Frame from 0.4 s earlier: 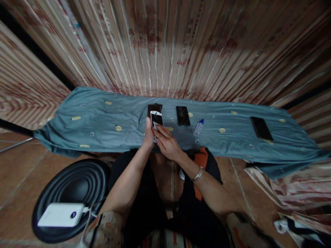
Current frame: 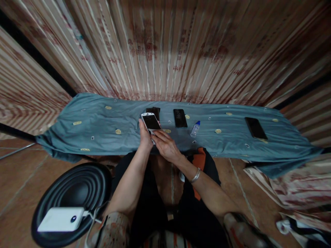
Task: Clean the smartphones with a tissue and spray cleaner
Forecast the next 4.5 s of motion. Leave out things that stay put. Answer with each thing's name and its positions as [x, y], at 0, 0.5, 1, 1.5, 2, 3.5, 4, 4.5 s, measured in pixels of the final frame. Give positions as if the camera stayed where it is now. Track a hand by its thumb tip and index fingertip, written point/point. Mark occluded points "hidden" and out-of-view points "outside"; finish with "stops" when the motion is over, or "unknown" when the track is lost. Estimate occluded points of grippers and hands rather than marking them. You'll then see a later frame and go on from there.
white smartphone: [152, 124] [150, 123] [147, 123] [148, 126] [156, 130] [167, 139] [162, 129] [154, 128]
white tissue: [153, 137] [162, 126] [154, 129] [161, 138] [164, 136] [170, 121] [160, 129] [159, 135]
left hand: [138, 118]/[154, 120] [136, 117]/[152, 115] [135, 120]/[150, 117] [137, 120]/[151, 118] [149, 122]/[158, 123] [164, 127]/[168, 127] [150, 121]/[166, 127] [140, 120]/[155, 121]
right hand: [155, 141]/[148, 136] [165, 133]/[158, 129] [153, 138]/[147, 134] [161, 134]/[156, 129] [163, 131]/[159, 129] [173, 127]/[166, 121] [161, 140]/[153, 137] [161, 142]/[153, 141]

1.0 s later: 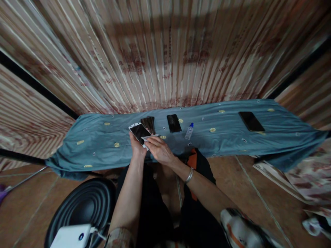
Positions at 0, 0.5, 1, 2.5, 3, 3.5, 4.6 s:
white smartphone: [141, 134] [142, 136] [150, 138] [162, 146] [156, 137] [148, 137] [156, 137]
white tissue: [148, 138] [157, 146] [160, 143] [162, 128] [153, 138] [153, 143] [165, 146]
left hand: [130, 132]/[142, 128] [132, 132]/[144, 128] [143, 133]/[152, 132] [158, 135]/[162, 134] [143, 131]/[159, 134] [134, 132]/[148, 130] [152, 129]/[156, 132]
right hand: [148, 147]/[141, 144] [157, 142]/[151, 138] [158, 139]/[154, 137] [166, 133]/[158, 129] [155, 147]/[147, 145] [155, 150]/[148, 149] [163, 141]/[162, 140]

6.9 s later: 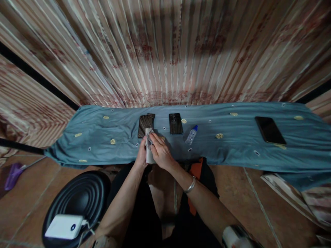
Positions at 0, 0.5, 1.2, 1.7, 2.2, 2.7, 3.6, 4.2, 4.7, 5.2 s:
white smartphone: [149, 145] [151, 146] [151, 148] [150, 145] [151, 146] [152, 147] [154, 149] [151, 146] [149, 145] [155, 148]
white tissue: [150, 140] [149, 133] [149, 132] [152, 135] [148, 134] [148, 131] [149, 133] [147, 137] [144, 139] [151, 133]
right hand: [151, 145]/[147, 133] [151, 143]/[146, 131] [153, 141]/[148, 129] [155, 141]/[149, 133] [153, 143]/[146, 135] [152, 142]/[146, 132] [153, 142]/[146, 132] [151, 145]/[144, 136] [151, 149]/[141, 139] [156, 143]/[149, 130]

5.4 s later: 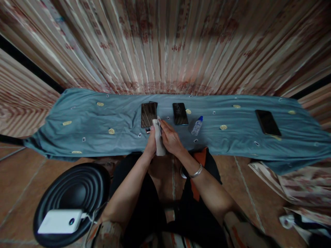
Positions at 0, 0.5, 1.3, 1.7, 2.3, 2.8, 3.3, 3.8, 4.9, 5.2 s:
white smartphone: [158, 138] [156, 136] [154, 135] [155, 136] [153, 132] [152, 132] stops
white tissue: [159, 123] [159, 123] [159, 131] [155, 129] [151, 134] [151, 134] [150, 134] [150, 136] stops
left hand: [153, 127]/[160, 120] [148, 125]/[159, 121] [145, 122]/[159, 121] [148, 124]/[160, 122] [144, 123]/[159, 123] [144, 123]/[159, 123] [143, 123]/[160, 123] [142, 123]/[160, 124] [139, 123]/[159, 123] [139, 120]/[159, 122]
right hand: [163, 132]/[157, 119] [162, 133]/[156, 123] [162, 136]/[154, 128] [160, 138]/[150, 129] [159, 141]/[147, 136] stops

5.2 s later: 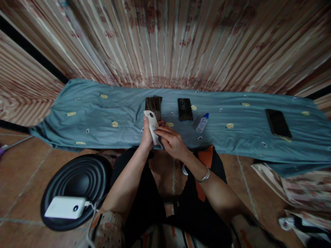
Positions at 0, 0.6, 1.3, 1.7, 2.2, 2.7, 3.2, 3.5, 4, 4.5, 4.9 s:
white tissue: [156, 131] [157, 127] [159, 127] [162, 125] [162, 127] [162, 129] [162, 130] [160, 136] [160, 134] [161, 134] [159, 139]
left hand: [143, 114]/[163, 117] [147, 114]/[165, 119] [151, 115]/[163, 117] [153, 116]/[163, 117] [151, 115]/[164, 118] [152, 115]/[163, 118] [150, 114]/[165, 118] [147, 114]/[163, 118] [148, 114]/[163, 118] [149, 114]/[164, 119] [145, 114]/[159, 116]
right hand: [162, 138]/[151, 132] [163, 136]/[153, 128] [163, 134]/[155, 126] [165, 133]/[158, 122] [164, 132]/[157, 124] [164, 133]/[157, 126] [163, 133]/[157, 126] [162, 135]/[155, 131] [162, 135]/[155, 129] [162, 135]/[155, 129] [161, 136]/[154, 134]

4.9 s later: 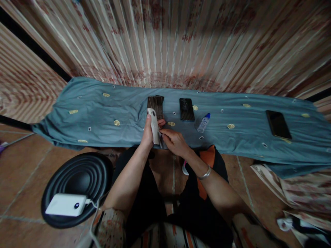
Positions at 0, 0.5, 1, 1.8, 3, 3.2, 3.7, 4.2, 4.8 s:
left hand: [147, 113]/[161, 115] [149, 113]/[163, 117] [151, 114]/[164, 118] [149, 113]/[164, 117] [148, 114]/[165, 117] [151, 115]/[165, 118] [144, 114]/[162, 117] [138, 113]/[157, 114] [138, 116]/[155, 113]
right hand: [163, 136]/[156, 133] [163, 135]/[156, 133] [163, 135]/[157, 131] [163, 135]/[156, 132] [163, 138]/[152, 134] [163, 137]/[153, 131] [162, 141]/[151, 139] [164, 139]/[154, 139] [165, 141]/[155, 140]

